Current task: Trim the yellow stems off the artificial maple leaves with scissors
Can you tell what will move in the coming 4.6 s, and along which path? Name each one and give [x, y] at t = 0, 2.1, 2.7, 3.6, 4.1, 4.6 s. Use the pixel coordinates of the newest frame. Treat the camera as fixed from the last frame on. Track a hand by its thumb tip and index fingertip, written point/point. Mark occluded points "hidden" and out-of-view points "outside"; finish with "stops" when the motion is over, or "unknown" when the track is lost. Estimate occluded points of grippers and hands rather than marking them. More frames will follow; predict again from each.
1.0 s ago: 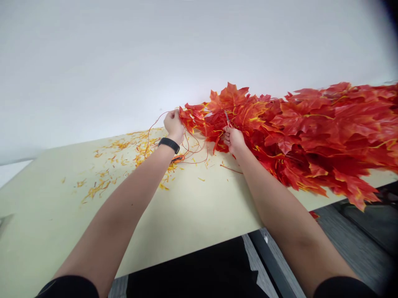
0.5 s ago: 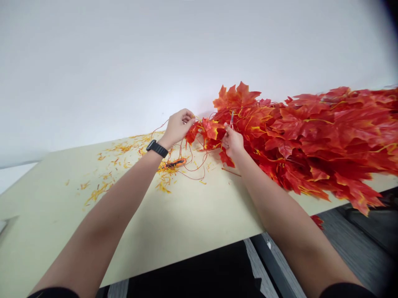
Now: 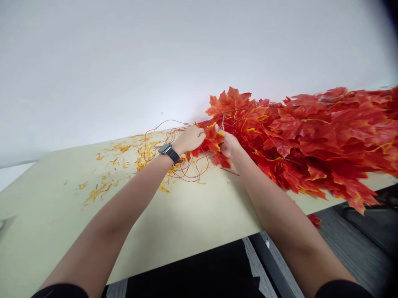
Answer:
small silver scissors: [223, 125] hidden [182, 149] [171, 164] [174, 161] [170, 166]
red two-leaf maple sprig: [205, 141] [138, 171] [142, 179] [151, 186] [155, 185] [156, 189]
left hand: [203, 134]/[202, 142] [136, 164]/[134, 170] [140, 173]/[138, 169] [151, 178]/[151, 178] [145, 179]/[147, 170] [145, 181]/[144, 176]

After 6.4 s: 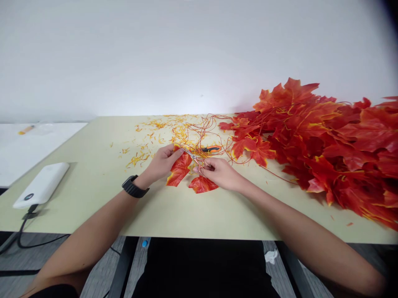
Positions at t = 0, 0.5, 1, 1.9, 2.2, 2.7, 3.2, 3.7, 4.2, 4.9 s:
small silver scissors: [196, 159] [196, 158] [196, 160] [196, 159] [201, 156] [204, 152] [202, 153] [200, 160] [206, 150] [207, 151]
red two-leaf maple sprig: [190, 174] [191, 176] [191, 177] [190, 178] [191, 178] [194, 176] [196, 178] [188, 181] [183, 193] [192, 185]
left hand: [187, 149]/[183, 157] [189, 152]/[186, 159] [189, 152]/[183, 161] [188, 153]/[182, 162] [189, 152]/[181, 161] [191, 155]/[188, 158] [191, 158]/[188, 159] [188, 158]/[179, 159] [190, 161]/[188, 163] [191, 157]/[193, 159]
right hand: [195, 169]/[212, 173] [198, 167]/[212, 173] [200, 168]/[211, 175] [200, 169]/[210, 175] [198, 164]/[212, 172] [197, 159]/[209, 169] [197, 161]/[212, 170] [195, 168]/[213, 173] [198, 158]/[208, 169] [196, 157]/[201, 167]

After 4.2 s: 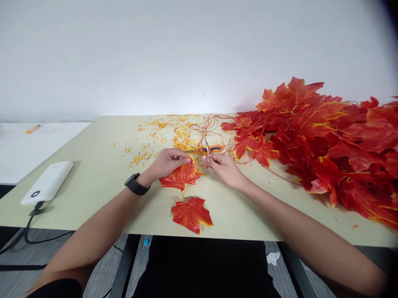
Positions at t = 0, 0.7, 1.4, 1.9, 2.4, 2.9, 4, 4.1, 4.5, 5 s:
small silver scissors: [208, 150] [209, 151] [209, 148] [214, 150] [205, 154] [201, 155] stops
red two-leaf maple sprig: [185, 192] [194, 184] [199, 184] [193, 168] [193, 174] [191, 177] stops
left hand: [192, 160]/[190, 162] [193, 156]/[195, 158] [202, 160]/[199, 157] [190, 149]/[188, 154] [192, 148]/[187, 156] [194, 148]/[190, 156] [190, 149]/[187, 156] stops
right hand: [200, 157]/[210, 169] [198, 157]/[203, 167] [202, 158]/[208, 165] [205, 153]/[213, 162] [199, 160]/[215, 165] [198, 163]/[215, 166] stops

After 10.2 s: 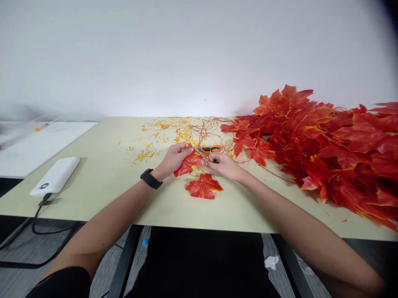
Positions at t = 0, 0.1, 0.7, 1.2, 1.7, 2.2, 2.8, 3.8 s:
small silver scissors: [201, 154] [201, 154] [201, 154] [200, 154] [200, 155] [200, 154] [201, 155] [211, 143]
red two-leaf maple sprig: [196, 174] [196, 174] [196, 173] [198, 173] [197, 174] [197, 174] [198, 174] [204, 170]
left hand: [196, 149]/[191, 154] [196, 149]/[191, 154] [196, 147]/[191, 153] [193, 145]/[188, 153] [194, 146]/[188, 154] [193, 144]/[189, 152] [195, 145]/[189, 154] [192, 150]/[196, 146]

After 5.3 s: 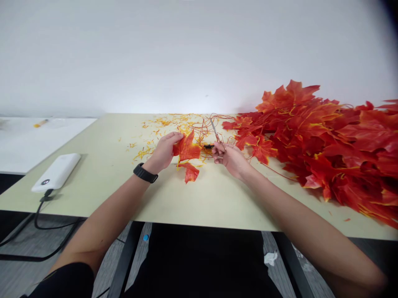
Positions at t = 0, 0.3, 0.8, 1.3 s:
small silver scissors: [216, 137] [221, 134] [206, 147] [203, 150]
red two-leaf maple sprig: [188, 156] [192, 157] [197, 162] [196, 165]
left hand: [185, 135]/[182, 139] [193, 141]/[190, 146] [197, 144]/[192, 150] [197, 142]/[191, 149]
right hand: [212, 142]/[219, 152] [215, 137]/[226, 150] [201, 154]/[218, 160] [201, 158]/[218, 162]

